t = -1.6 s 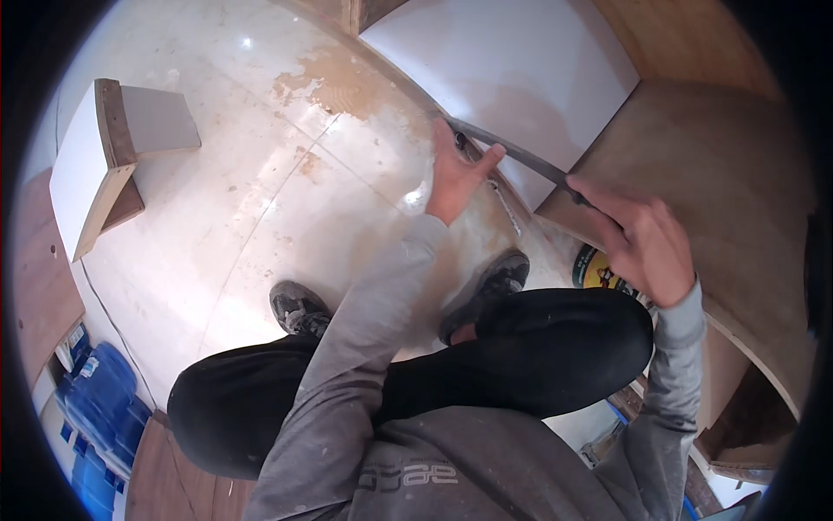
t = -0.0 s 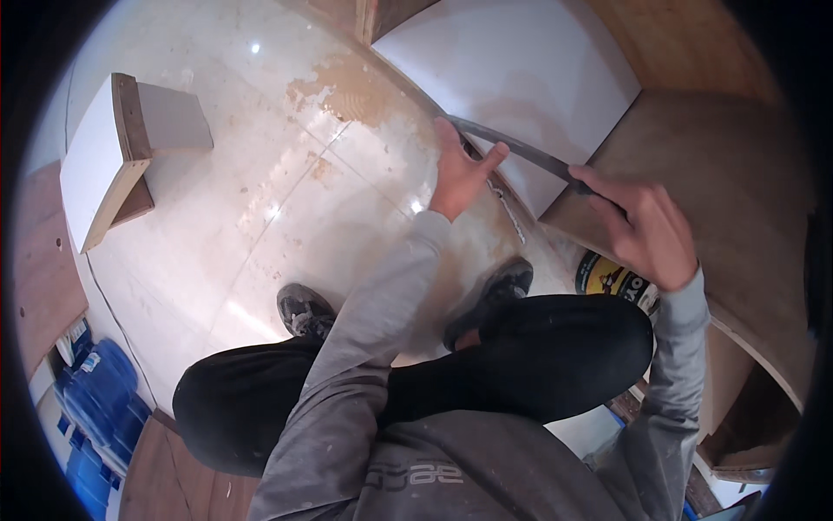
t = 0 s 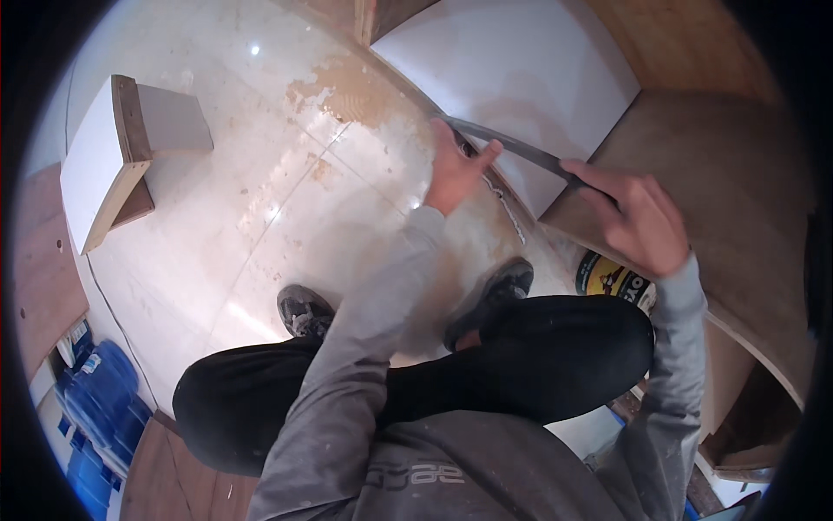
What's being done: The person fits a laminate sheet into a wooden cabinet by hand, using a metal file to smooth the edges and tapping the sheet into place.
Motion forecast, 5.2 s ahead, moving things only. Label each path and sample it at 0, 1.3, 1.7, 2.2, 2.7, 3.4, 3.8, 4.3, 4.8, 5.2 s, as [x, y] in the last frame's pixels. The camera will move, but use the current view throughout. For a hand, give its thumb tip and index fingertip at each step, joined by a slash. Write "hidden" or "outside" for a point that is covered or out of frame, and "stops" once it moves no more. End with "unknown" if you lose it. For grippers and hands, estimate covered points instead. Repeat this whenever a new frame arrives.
metal file with black and yellow handle: [531, 152] [514, 134] [510, 124] [491, 104] [486, 107] [469, 85] [466, 85] [487, 99] [516, 300] [528, 307]
left hand: [499, 141]/[445, 114] [480, 126]/[419, 99] [476, 115]/[415, 94] [458, 97]/[404, 79] [456, 100]/[403, 79] [437, 74]/[385, 60] [436, 78]/[388, 60] [364, 61]/[367, 71] [410, 64]/[378, 64] [411, 60]/[392, 29]
right hand: [584, 195]/[565, 163] [572, 178]/[551, 147] [571, 167]/[550, 137] [551, 138]/[527, 110] [547, 144]/[524, 115] [525, 115]/[500, 85] [519, 112]/[495, 88] [566, 160]/[539, 118] [586, 378]/[563, 317] [585, 372]/[560, 328]

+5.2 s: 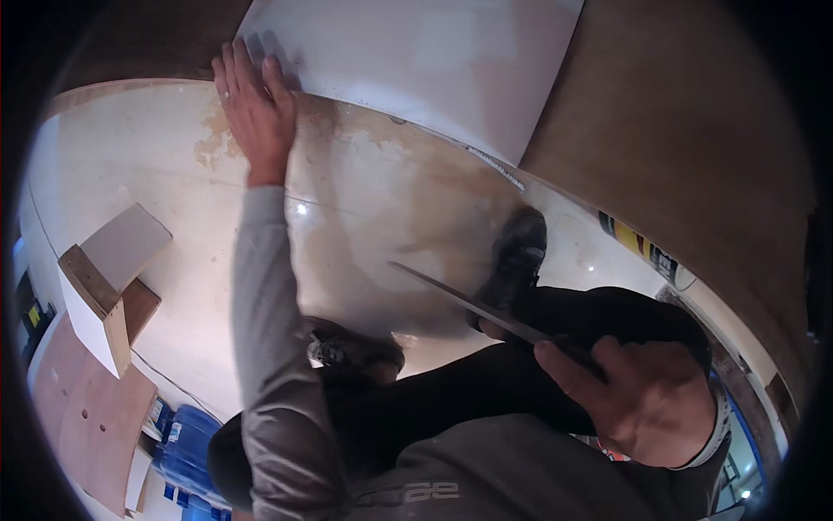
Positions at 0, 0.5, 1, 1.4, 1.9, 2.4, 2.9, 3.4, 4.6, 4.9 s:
metal file with black and yellow handle: [510, 326] [537, 337] [530, 339] [541, 331] [521, 336] [523, 328] [515, 209] [502, 137] [514, 126] [500, 115]
left hand: [275, 62]/[240, 46] [470, 177]/[493, 139] [381, 63]/[366, 20] [440, 102]/[445, 59] [396, 90]/[379, 43] [370, 104]/[367, 73] [364, 144]/[349, 137] [412, 104]/[374, 98] [430, 97]/[393, 94] [429, 95]/[394, 93]
right hand: [593, 405]/[555, 354] [595, 409]/[573, 367] [595, 412]/[572, 374] [593, 403]/[571, 362] [587, 407]/[563, 367] [595, 396]/[557, 351] [609, 322]/[571, 272] [620, 249]/[571, 183] [598, 217]/[556, 169] [575, 195]/[531, 147]

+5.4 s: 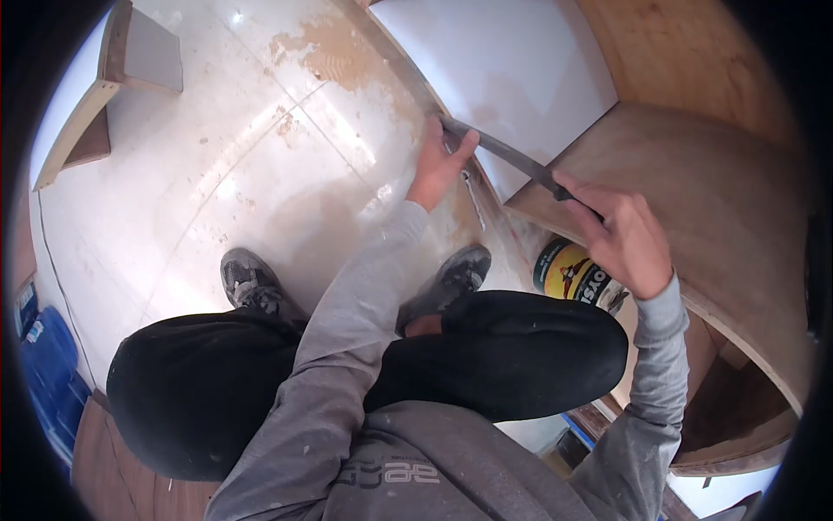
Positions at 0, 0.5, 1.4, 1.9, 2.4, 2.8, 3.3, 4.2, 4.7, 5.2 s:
metal file with black and yellow handle: [527, 164] [540, 171] [539, 206] [555, 186] [550, 189] [540, 188] [541, 228] [554, 194] stops
left hand: [478, 131]/[440, 117] [484, 136]/[440, 121] [458, 154]/[437, 139] [491, 147]/[457, 123] [489, 148]/[455, 128] [456, 135]/[445, 130] [448, 143]/[441, 135] [488, 152]/[453, 131] [487, 155]/[458, 143] [496, 169]/[480, 169]
right hand: [576, 204]/[562, 177] [588, 215]/[576, 186] [593, 267]/[591, 233] [619, 247]/[613, 214] [608, 251]/[603, 219] [599, 247]/[589, 214] [595, 295]/[593, 253] [610, 252]/[597, 217] [614, 243]/[600, 209] [609, 239]/[597, 210]

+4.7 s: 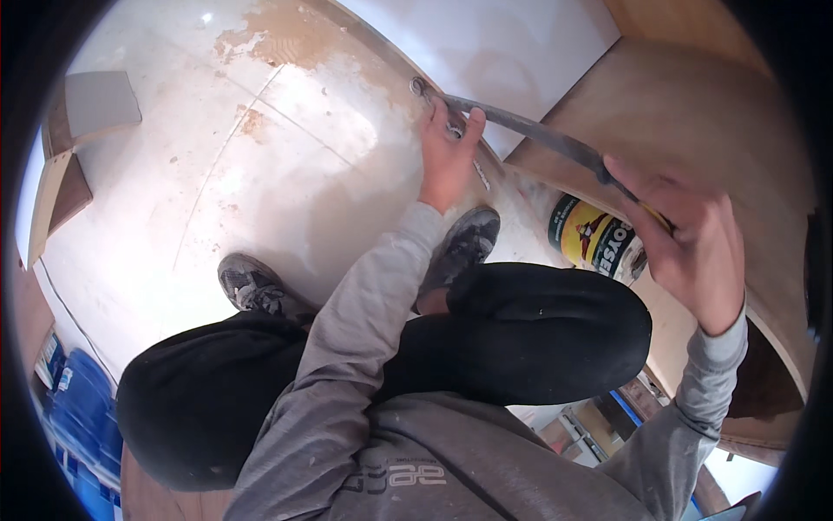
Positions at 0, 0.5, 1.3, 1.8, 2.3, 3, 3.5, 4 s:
metal file with black and yellow handle: [565, 146] [563, 152] [570, 150] [575, 155] [574, 170] [582, 175] [587, 195] [574, 181]
left hand: [481, 111]/[450, 101] [494, 125]/[479, 126] [505, 127]/[481, 116] [512, 137]/[489, 130] [526, 160]/[502, 156] [530, 183]/[494, 154] [514, 207]/[495, 163] [511, 191]/[479, 144]
right hand: [635, 209]/[615, 168] [629, 204]/[612, 169] [634, 207]/[611, 165] [640, 205]/[622, 172] [636, 212]/[619, 181] [646, 221]/[634, 197] [645, 240]/[630, 220] [641, 227]/[620, 200]

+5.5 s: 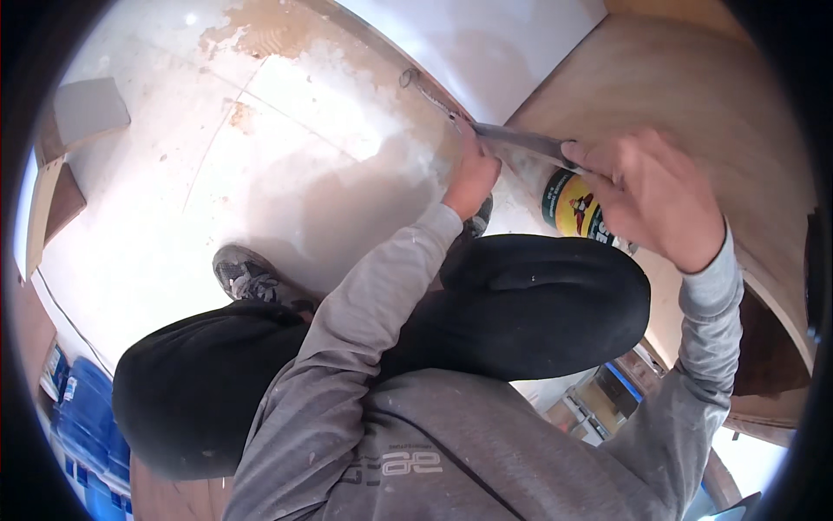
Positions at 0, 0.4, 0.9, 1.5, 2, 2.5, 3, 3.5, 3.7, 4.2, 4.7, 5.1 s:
metal file with black and yellow handle: [544, 145] [560, 167] [527, 66] [209, 122] hidden [63, 144] [93, 82] hidden hidden hidden hidden hidden
left hand: [494, 162]/[472, 112] [499, 173]/[487, 131] [461, 94]/[444, 81] [134, 187]/[113, 180] [124, 44]/[121, 46] [86, 118]/[81, 129] [108, 76]/[106, 96] [98, 79]/[98, 103] unknown
right hand: [609, 179]/[589, 154] [615, 193]/[592, 170] [610, 79]/[600, 24] [455, 146]/[490, 111] [451, 89]/[485, 66] [307, 30]/outside outside [467, 75]/[503, 63] [457, 94]/[494, 89] [484, 57]/[533, 70] [507, 37]/[558, 52] [535, 11]/[576, 33]

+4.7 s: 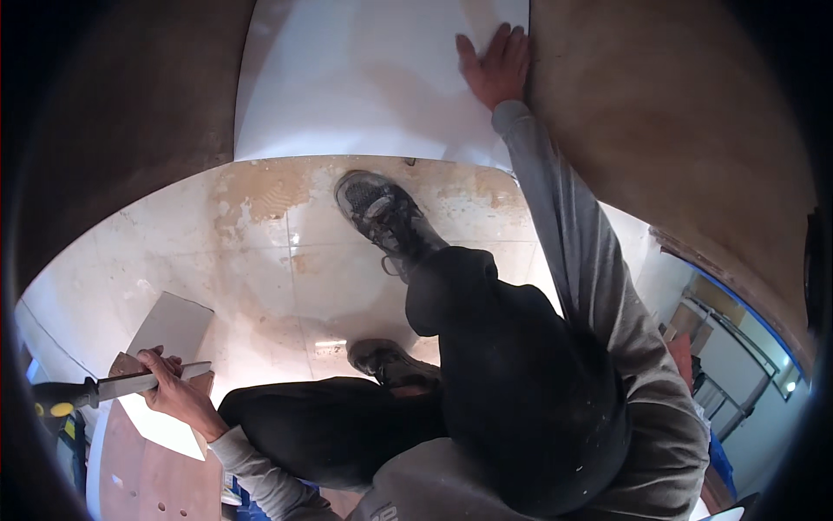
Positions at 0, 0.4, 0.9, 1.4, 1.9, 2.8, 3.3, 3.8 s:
metal file with black and yellow handle: [117, 387] [117, 402] [154, 374] hidden hidden [115, 428] [100, 404] [98, 422]
left hand: [141, 348]/[156, 347] [135, 362]/[151, 361] [128, 356]/[145, 360] [135, 381]/[152, 385] [134, 377]/[147, 379] [124, 374]/[146, 369] [115, 350]/[134, 349] [106, 363]/[130, 349]
right hand: [453, 49]/[506, 27] outside outside outside outside [280, 208]/[270, 192] [459, 70]/[495, 47] [444, 226]/[465, 197]

